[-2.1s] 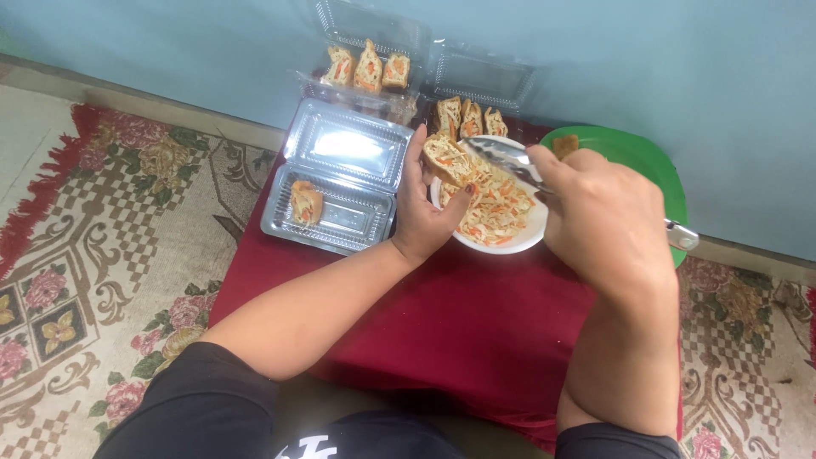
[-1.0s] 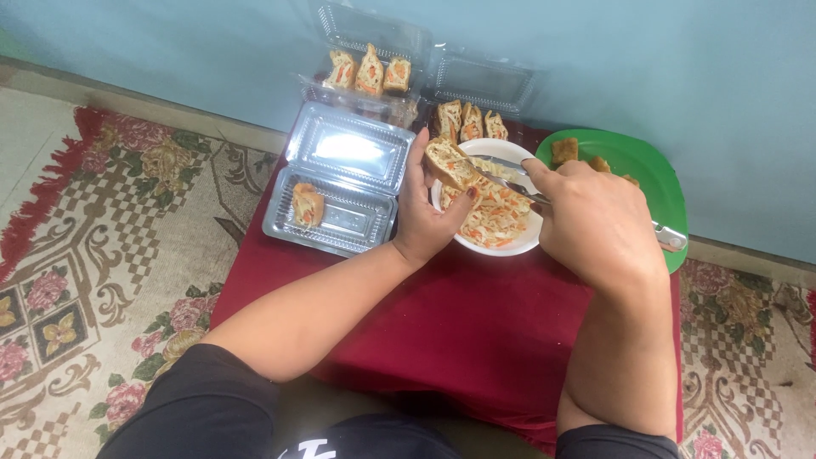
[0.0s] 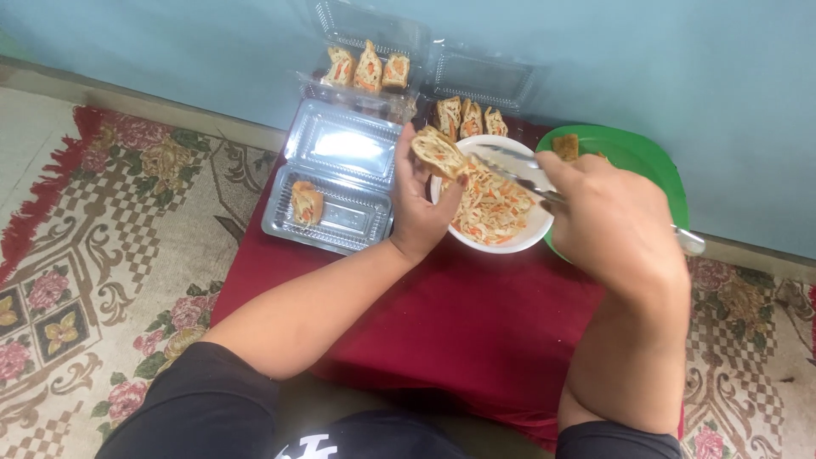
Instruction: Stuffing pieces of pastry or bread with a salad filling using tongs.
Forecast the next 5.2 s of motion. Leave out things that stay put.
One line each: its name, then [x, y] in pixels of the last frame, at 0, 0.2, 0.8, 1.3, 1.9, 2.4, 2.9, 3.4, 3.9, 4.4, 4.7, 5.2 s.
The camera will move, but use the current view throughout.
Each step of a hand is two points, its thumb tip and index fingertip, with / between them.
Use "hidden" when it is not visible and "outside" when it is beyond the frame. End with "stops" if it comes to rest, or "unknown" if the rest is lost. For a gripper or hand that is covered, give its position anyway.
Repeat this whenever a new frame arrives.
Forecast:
metal tongs: [543, 180] [543, 187] [518, 180] [546, 175] [519, 184] [539, 184] [543, 185] [510, 187] [514, 192] [562, 194] [540, 201] [550, 197]
golden fried stuffed pastry piece: [439, 153] [433, 150] [435, 150] [440, 155] [448, 160] [449, 161] [450, 162] [460, 170] [459, 169] [446, 155] stops
left hand: [462, 181]/[411, 127] [461, 178]/[403, 127] [463, 178]/[405, 128] [459, 186]/[415, 128] [469, 193]/[425, 132] [467, 190]/[423, 132] [467, 195]/[428, 135] [471, 208]/[443, 143] [471, 206]/[439, 141] [460, 191]/[418, 131] stops
right hand: [561, 206]/[548, 156] [554, 208]/[545, 180] [538, 189]/[526, 175] [566, 198]/[557, 168] [548, 197]/[521, 159] [568, 210]/[546, 161] [570, 217]/[554, 168] [539, 207]/[515, 167] [543, 209]/[523, 172] [604, 233]/[572, 179] [557, 224]/[545, 196] [582, 228]/[554, 187]

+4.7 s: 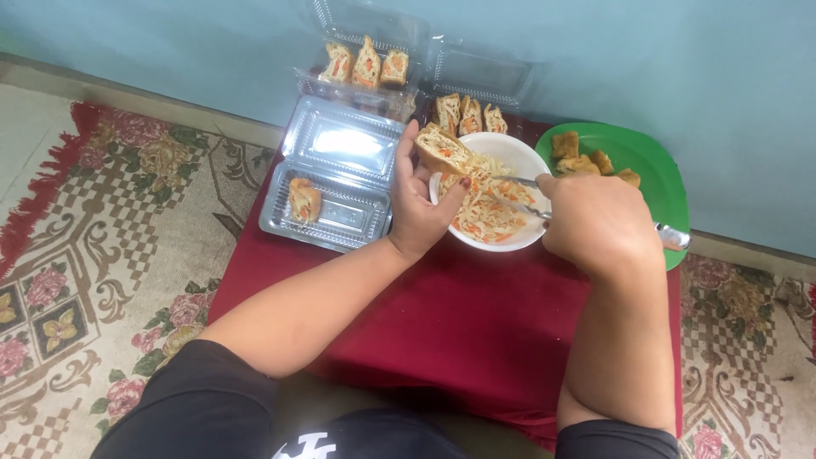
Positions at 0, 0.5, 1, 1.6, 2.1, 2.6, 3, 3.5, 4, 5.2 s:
metal tongs: [541, 200] [551, 196] [543, 178] [510, 184] [523, 192] [521, 193] [560, 199] [524, 184] [523, 183] [539, 212]
golden fried stuffed pastry piece: [442, 150] [446, 154] [449, 159] [454, 166] [456, 166] [458, 169] [438, 149] [437, 147] [438, 148] [447, 154]
left hand: [468, 185]/[415, 125] [464, 190]/[419, 128] [466, 193]/[427, 131] [465, 198]/[432, 133] [469, 196]/[434, 135] [470, 201]/[439, 136] [455, 183]/[413, 125] [464, 177]/[408, 123] [464, 179]/[409, 124] [465, 188]/[421, 128]
right hand: [558, 224]/[546, 196] [583, 228]/[555, 186] [571, 203]/[547, 158] [534, 203]/[514, 169] [547, 211]/[535, 186] [540, 211]/[530, 188] [589, 227]/[566, 186] [546, 203]/[532, 178] [543, 205]/[525, 180] [570, 239]/[547, 203]

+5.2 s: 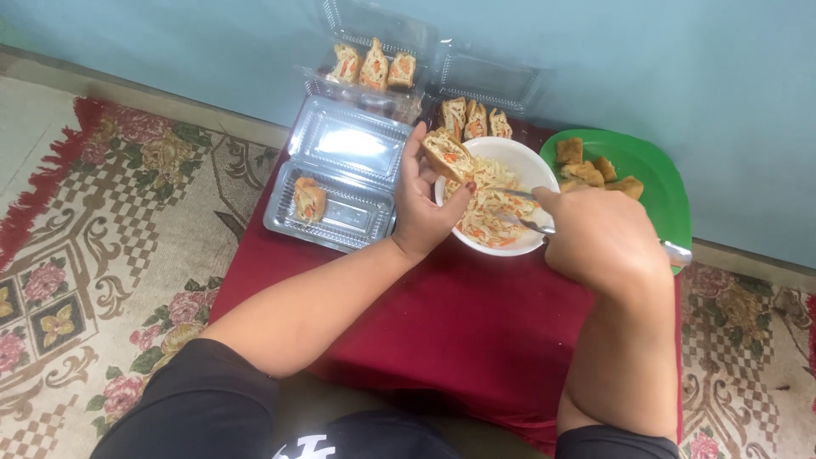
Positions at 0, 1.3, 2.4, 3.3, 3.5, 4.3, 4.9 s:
metal tongs: [541, 214] [553, 195] [536, 183] [547, 199] [537, 192] [523, 184] [542, 199]
golden fried stuffed pastry piece: [449, 156] [450, 157] [459, 167] stops
left hand: [467, 190]/[423, 129] [467, 191]/[424, 128] [474, 200]/[438, 133] [475, 199]/[438, 134] [475, 201]/[441, 135] [476, 198]/[435, 133] [476, 201]/[441, 137]
right hand: [572, 241]/[548, 205] [587, 223]/[555, 183] [560, 207]/[537, 160] [580, 225]/[550, 174] [567, 219]/[541, 168] [540, 208]/[532, 176] [568, 217]/[542, 184]

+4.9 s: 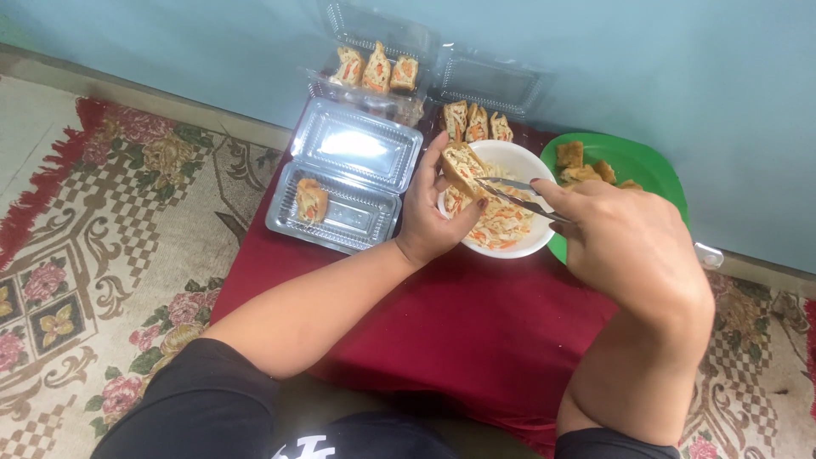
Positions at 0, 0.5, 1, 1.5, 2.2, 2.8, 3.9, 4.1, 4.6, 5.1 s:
metal tongs: [546, 203] [528, 196] [527, 198] [531, 189] [527, 195] [541, 213] [545, 195] [572, 190] [523, 184] [529, 186]
golden fried stuffed pastry piece: [465, 171] [470, 175] [469, 175] [469, 175] [468, 175] [452, 158] [456, 160] stops
left hand: [479, 203]/[445, 139] [483, 207]/[451, 141] [482, 207]/[450, 142] [482, 208]/[452, 142] [482, 206]/[449, 142] [471, 191]/[423, 129] [477, 192]/[425, 128] [472, 193]/[430, 132] stops
right hand: [571, 221]/[546, 187] [565, 223]/[539, 189] [556, 218]/[532, 182] [554, 207]/[532, 164] [557, 218]/[531, 178] [572, 236]/[543, 197] [572, 223]/[547, 195] [608, 230]/[577, 171] [549, 202]/[519, 161] [554, 209]/[527, 162]

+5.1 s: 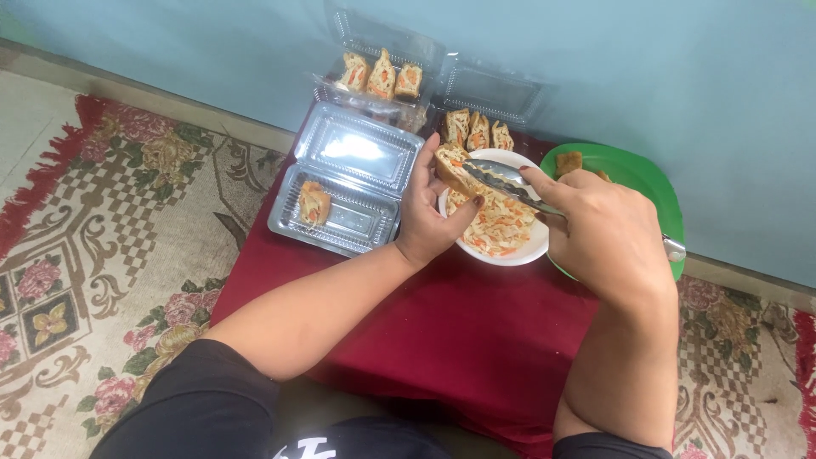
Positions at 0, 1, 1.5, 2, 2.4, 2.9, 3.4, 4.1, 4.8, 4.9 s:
metal tongs: [530, 194] [548, 201] [537, 201] [518, 211] [546, 218] [544, 234] [541, 214] [524, 224] [526, 209] [545, 211]
golden fried stuffed pastry piece: [459, 172] [450, 163] stops
left hand: [475, 203]/[437, 140] [472, 194]/[423, 136] stops
right hand: [554, 217]/[529, 170] [559, 228]/[549, 190] [555, 230]/[537, 201] [531, 236]/[517, 198] [567, 221]/[562, 224] [562, 254]/[540, 227] [538, 234]/[544, 199] [538, 238]/[532, 227] [535, 229]/[526, 197] [551, 229]/[543, 192]

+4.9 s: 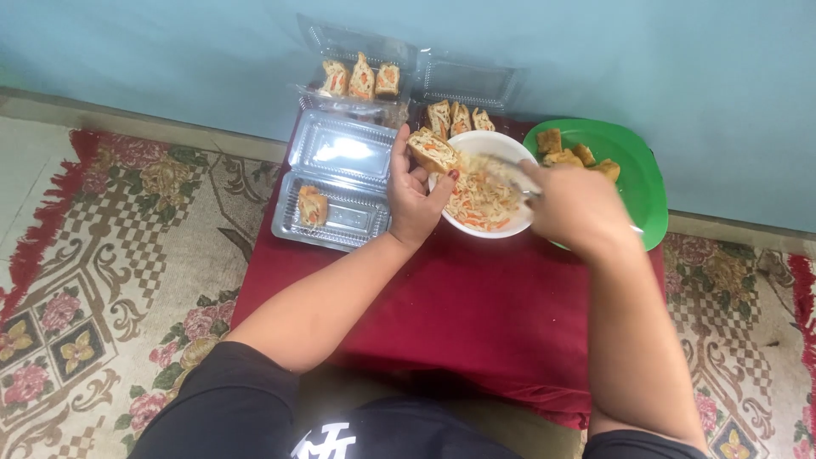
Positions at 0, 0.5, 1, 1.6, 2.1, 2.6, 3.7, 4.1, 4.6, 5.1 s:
metal tongs: [530, 185] [550, 199] [525, 203] [520, 202] [538, 195] [524, 181] [533, 178] [531, 175] [522, 184] [521, 184]
golden fried stuffed pastry piece: [432, 150] [436, 152] [438, 153] [438, 151] [437, 151] [434, 153] [447, 163] [449, 163] stops
left hand: [456, 177]/[406, 128] [460, 178]/[406, 128] [464, 180]/[407, 130] [466, 179]/[408, 126] [458, 182]/[410, 128] [465, 180]/[406, 133] [467, 191]/[419, 137] [467, 192]/[421, 137] [469, 193]/[425, 139] [469, 195]/[427, 141]
right hand: [537, 201]/[527, 167] [552, 224]/[549, 188] [539, 222]/[524, 197] [527, 219]/[517, 193] [555, 213]/[539, 188] [536, 202]/[523, 171] [545, 202]/[531, 165] [546, 201]/[531, 158] [538, 207]/[527, 169] [535, 209]/[526, 173]

